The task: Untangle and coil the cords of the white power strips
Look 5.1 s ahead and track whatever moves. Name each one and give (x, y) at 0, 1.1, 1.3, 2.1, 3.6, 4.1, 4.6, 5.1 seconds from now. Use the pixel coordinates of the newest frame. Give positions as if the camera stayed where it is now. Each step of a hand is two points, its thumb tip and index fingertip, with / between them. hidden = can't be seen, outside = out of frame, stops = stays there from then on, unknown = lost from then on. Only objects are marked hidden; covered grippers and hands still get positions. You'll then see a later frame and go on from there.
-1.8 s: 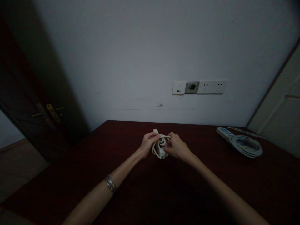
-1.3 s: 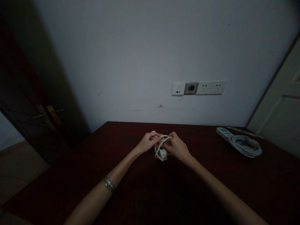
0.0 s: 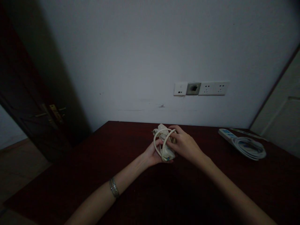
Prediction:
white power strip with cream cord and plug: (165, 142) (169, 147) (166, 140) (139, 127) (140, 130) (140, 133) (149, 142) (148, 142)
left hand: (165, 142)/(171, 144) (165, 154)/(171, 151) (159, 151)/(170, 145) (137, 133)/(145, 127) (138, 132)/(142, 131) (138, 136)/(143, 134) (145, 144)/(149, 141) (145, 146)/(146, 144)
right hand: (168, 141)/(165, 138) (168, 147)/(167, 145) (175, 133)/(175, 130) (228, 112)/(233, 112) (238, 94)/(231, 92) unknown

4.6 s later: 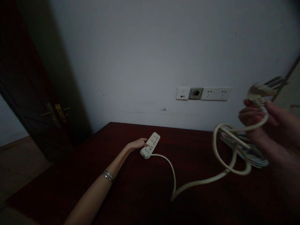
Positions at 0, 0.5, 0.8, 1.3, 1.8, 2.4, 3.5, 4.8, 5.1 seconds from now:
white power strip with cream cord and plug: (151, 144) (151, 145) (153, 143) (155, 143) (153, 147) (151, 157) (158, 152) stops
left hand: (147, 147)/(151, 143) (146, 149)/(148, 146) (154, 153)/(148, 146) (157, 150)/(154, 144) (181, 144)/(180, 143) (169, 133)/(168, 132) (161, 129)/(165, 131) (163, 129)/(162, 133) (166, 133)/(165, 134)

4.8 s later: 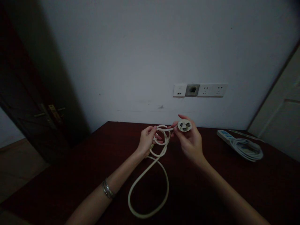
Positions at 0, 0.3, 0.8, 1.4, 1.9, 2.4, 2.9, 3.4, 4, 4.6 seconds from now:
white power strip with cream cord and plug: (152, 152) (151, 151) (156, 149) (149, 151) (148, 151) (149, 150) (155, 153) (152, 136) (146, 145) (153, 149)
left hand: (158, 126)/(158, 131) (162, 131)/(161, 131) (166, 136)/(164, 134) (164, 135)/(161, 135) (163, 134)/(161, 134) (163, 135)/(162, 135) (165, 138)/(166, 138) (167, 142)/(169, 137) (174, 151)/(173, 137) (159, 134)/(165, 128)
right hand: (175, 129)/(179, 117) (181, 133)/(180, 116) (185, 126)/(186, 117) (188, 128)/(188, 110) (184, 135)/(172, 123) (177, 140)/(166, 133) (177, 140)/(173, 127) (174, 138)/(169, 127) (170, 132)/(169, 125) (170, 138)/(167, 127)

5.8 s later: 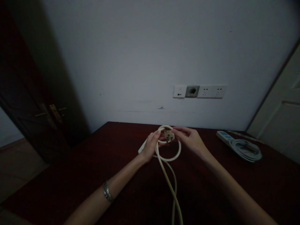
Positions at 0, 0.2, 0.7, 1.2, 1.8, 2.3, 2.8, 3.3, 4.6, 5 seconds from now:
white power strip with cream cord and plug: (143, 148) (142, 148) (142, 148) (155, 149) (142, 148) (154, 150) (155, 150) (149, 141) stops
left hand: (161, 131)/(167, 129) (158, 130)/(165, 129) (158, 132)/(165, 130) (161, 135)/(165, 128) (164, 132)/(165, 129) (155, 128)/(163, 132) (156, 128)/(165, 132) (170, 146)/(172, 142) (167, 146)/(167, 150) (164, 138)/(167, 140)
right hand: (172, 130)/(171, 130) (171, 129)/(168, 130) (168, 132)/(167, 130) (168, 132)/(167, 127) (170, 132)/(171, 127) (170, 133)/(167, 131) (171, 141)/(165, 139) (186, 121)/(183, 124) (265, 114)/(263, 119) (205, 114)/(203, 116)

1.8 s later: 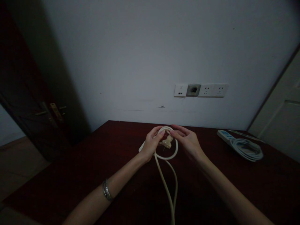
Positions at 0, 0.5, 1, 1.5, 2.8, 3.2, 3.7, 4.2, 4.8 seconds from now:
white power strip with cream cord and plug: (142, 147) (154, 149) (155, 149) (149, 140) (150, 138) (149, 137) (147, 141) (151, 137) (148, 144)
left hand: (165, 131)/(165, 128) (156, 126)/(164, 131) (156, 127)/(166, 131) (171, 145)/(172, 140) (167, 145)/(168, 149) (165, 137)/(167, 139) (169, 140)/(169, 144) (169, 146)/(168, 149) (149, 134)/(149, 133)
right hand: (171, 131)/(172, 125) (171, 132)/(168, 130) (171, 140)/(166, 138) (187, 120)/(183, 123) (268, 113)/(265, 118) (206, 113)/(205, 115) (171, 134)/(172, 131) (184, 134)/(189, 131) unknown

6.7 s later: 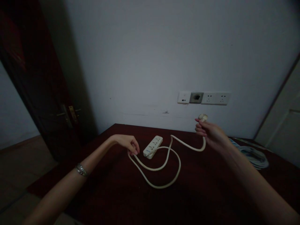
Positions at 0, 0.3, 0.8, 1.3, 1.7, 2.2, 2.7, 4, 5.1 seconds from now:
white power strip with cream cord and plug: (153, 146) (152, 148) (158, 156) (152, 147) (152, 147) (152, 146) (152, 146) (154, 146) (171, 145)
left hand: (138, 155)/(140, 155) (156, 148)/(159, 140) (168, 135)/(168, 142) (179, 171)/(173, 173) (182, 178)/(175, 177) (167, 159)/(165, 168) (147, 157)/(141, 162) (161, 152)/(153, 147) (164, 149)/(168, 143)
right hand: (196, 122)/(196, 120) (186, 109)/(188, 107) (197, 101)/(197, 102) (192, 109)/(194, 110) (181, 112)/(184, 114) (191, 116)/(190, 113) (217, 110)/(220, 106) (212, 108)/(217, 104) (190, 118)/(193, 116)

